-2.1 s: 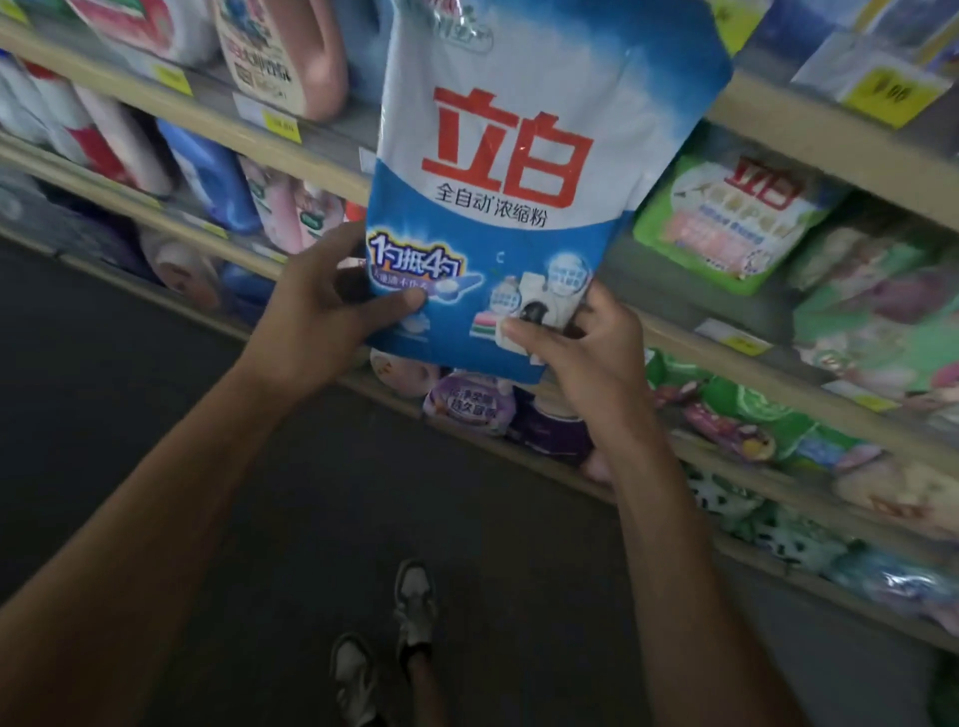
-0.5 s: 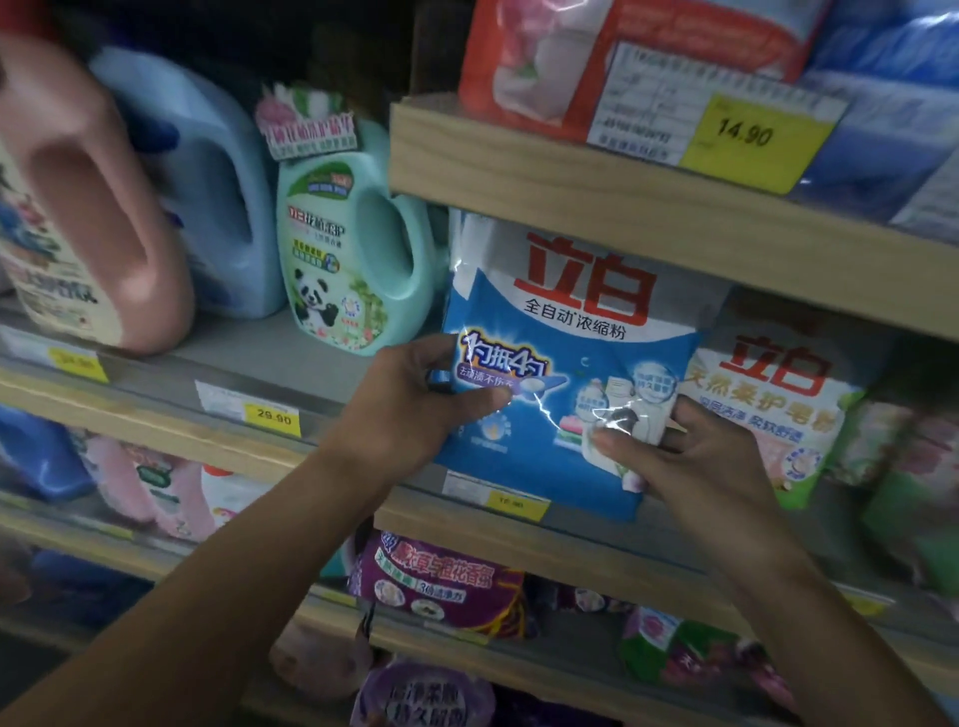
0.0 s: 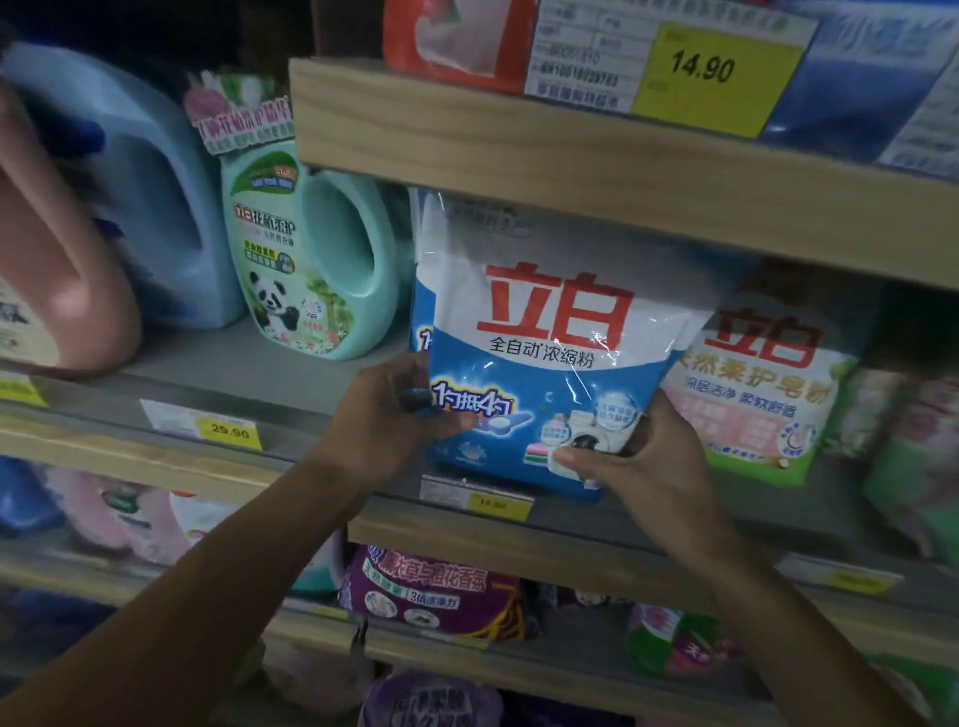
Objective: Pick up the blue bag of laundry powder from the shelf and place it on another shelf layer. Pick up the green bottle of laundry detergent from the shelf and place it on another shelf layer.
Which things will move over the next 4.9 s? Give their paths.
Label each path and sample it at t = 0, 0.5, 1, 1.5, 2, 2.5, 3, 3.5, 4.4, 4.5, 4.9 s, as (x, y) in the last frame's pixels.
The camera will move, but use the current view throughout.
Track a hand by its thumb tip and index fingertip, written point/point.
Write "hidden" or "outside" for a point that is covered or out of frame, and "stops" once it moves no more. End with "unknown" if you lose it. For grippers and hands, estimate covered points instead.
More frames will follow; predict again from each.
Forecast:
blue and white laundry powder bag: (551, 342) (539, 351) (533, 358) (459, 358) stops
left hand: (465, 429)/(455, 391) (451, 439)/(438, 395) (450, 463)/(427, 412) unknown
right hand: (555, 459)/(594, 396) (547, 471)/(584, 403) (574, 477)/(607, 436) unknown

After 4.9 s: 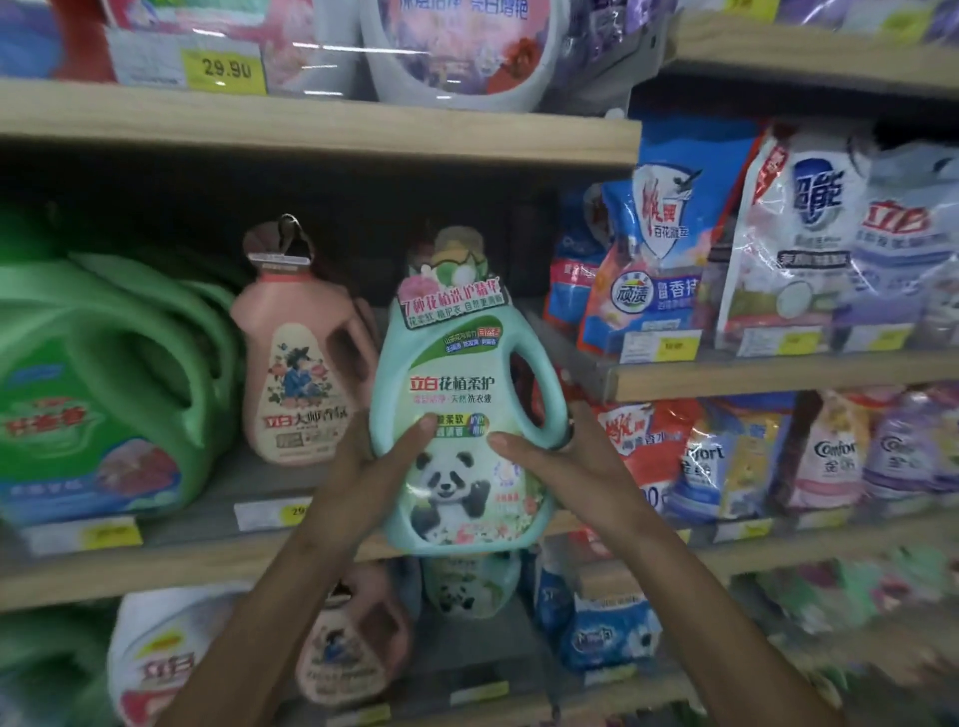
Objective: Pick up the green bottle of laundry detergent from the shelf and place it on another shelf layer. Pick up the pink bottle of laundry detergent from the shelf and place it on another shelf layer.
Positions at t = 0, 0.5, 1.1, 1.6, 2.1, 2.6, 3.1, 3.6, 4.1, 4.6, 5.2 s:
mint green panda detergent bottle: (465, 412) (447, 518) (461, 641) (466, 667) (462, 656) (475, 633) (490, 612) (488, 597) stops
left hand: (436, 418)/(440, 400) (416, 553)/(403, 506) (427, 702)/(404, 637) outside/(413, 668) outside/(420, 682) (453, 687)/(437, 645) (470, 657)/(450, 615) (472, 641)/(449, 605) (471, 633)/(449, 599) (467, 632)/(444, 600) outside
right hand: (492, 439)/(496, 412) (482, 576)/(515, 498) (481, 721)/(515, 640) outside/(516, 656) (477, 721)/(512, 643) (488, 688)/(520, 618) (502, 662)/(532, 607) (507, 644)/(527, 600) (504, 635)/(528, 586) (506, 639)/(529, 587) (487, 709)/(509, 660)

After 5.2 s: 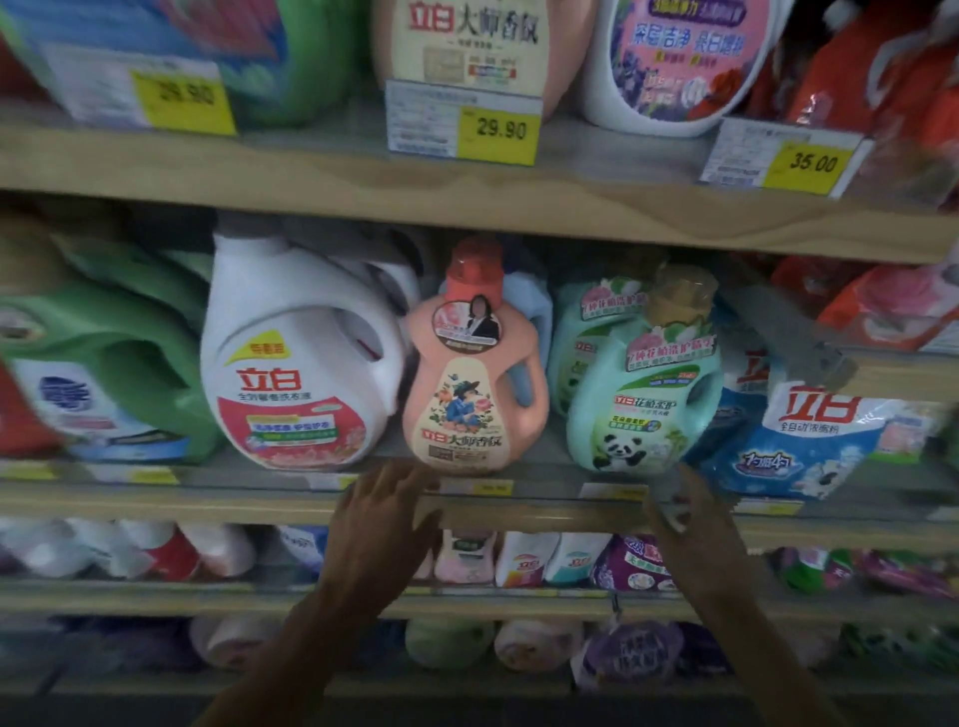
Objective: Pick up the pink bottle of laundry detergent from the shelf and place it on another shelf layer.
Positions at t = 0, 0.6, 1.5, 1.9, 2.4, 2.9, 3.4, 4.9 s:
pink detergent bottle: (474, 375) (474, 375) (489, 367) (484, 359) (481, 390) (501, 542) hidden hidden
left hand: (444, 513)/(441, 481) (427, 471)/(428, 432) (464, 445)/(441, 388) (469, 415)/(450, 386) (469, 420)/(466, 402) (484, 580)/(485, 536) unknown
right hand: (642, 503)/(671, 461) (507, 468)/(557, 408) (495, 447)/(533, 391) (498, 425)/(534, 376) (508, 442)/(542, 383) (554, 610)/(594, 516) unknown

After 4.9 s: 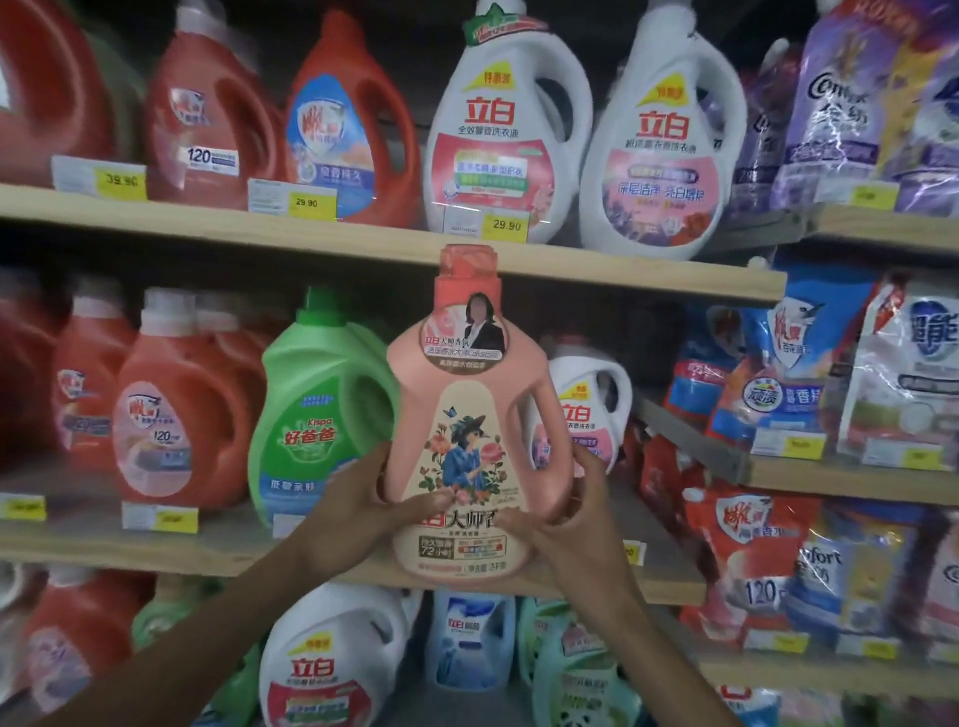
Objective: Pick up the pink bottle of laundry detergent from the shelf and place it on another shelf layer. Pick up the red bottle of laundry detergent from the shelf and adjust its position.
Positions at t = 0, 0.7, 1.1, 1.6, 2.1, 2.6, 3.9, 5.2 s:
pink detergent bottle: (472, 427) (478, 407) (473, 426) (473, 436) (473, 442) (475, 435) (379, 462) (379, 462)
red SRP detergent bottle: (42, 90) (42, 90) (42, 90) (42, 90) (42, 90) (42, 90) (42, 90) (46, 69)
left hand: (446, 499)/(434, 455) (460, 467)/(437, 420) (459, 479)/(435, 436) (457, 488)/(434, 451) (454, 493)/(432, 460) (436, 488)/(419, 459) outside outside
right hand: (495, 522)/(546, 450) (491, 480)/(533, 420) (484, 498)/(520, 435) (486, 503)/(516, 450) (488, 506)/(516, 458) (488, 505)/(514, 456) outside (75, 107)/(81, 52)

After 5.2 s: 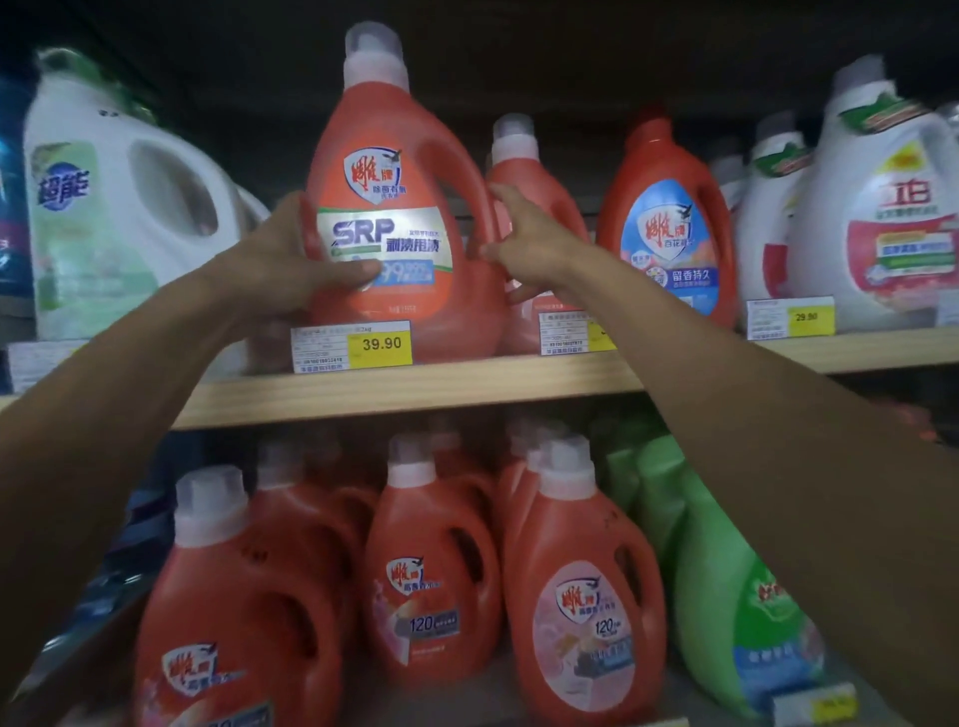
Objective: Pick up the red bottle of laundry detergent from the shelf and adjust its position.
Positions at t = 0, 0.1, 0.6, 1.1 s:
red SRP detergent bottle: (400, 217) (413, 217) (527, 219) (569, 215)
left hand: (379, 268)/(347, 218) (396, 267)/(369, 221) (525, 263)/(486, 218) (578, 267)/(539, 221)
right hand: (484, 254)/(477, 195) (499, 253)/(490, 195) (607, 249)/(599, 222) (661, 247)/(644, 233)

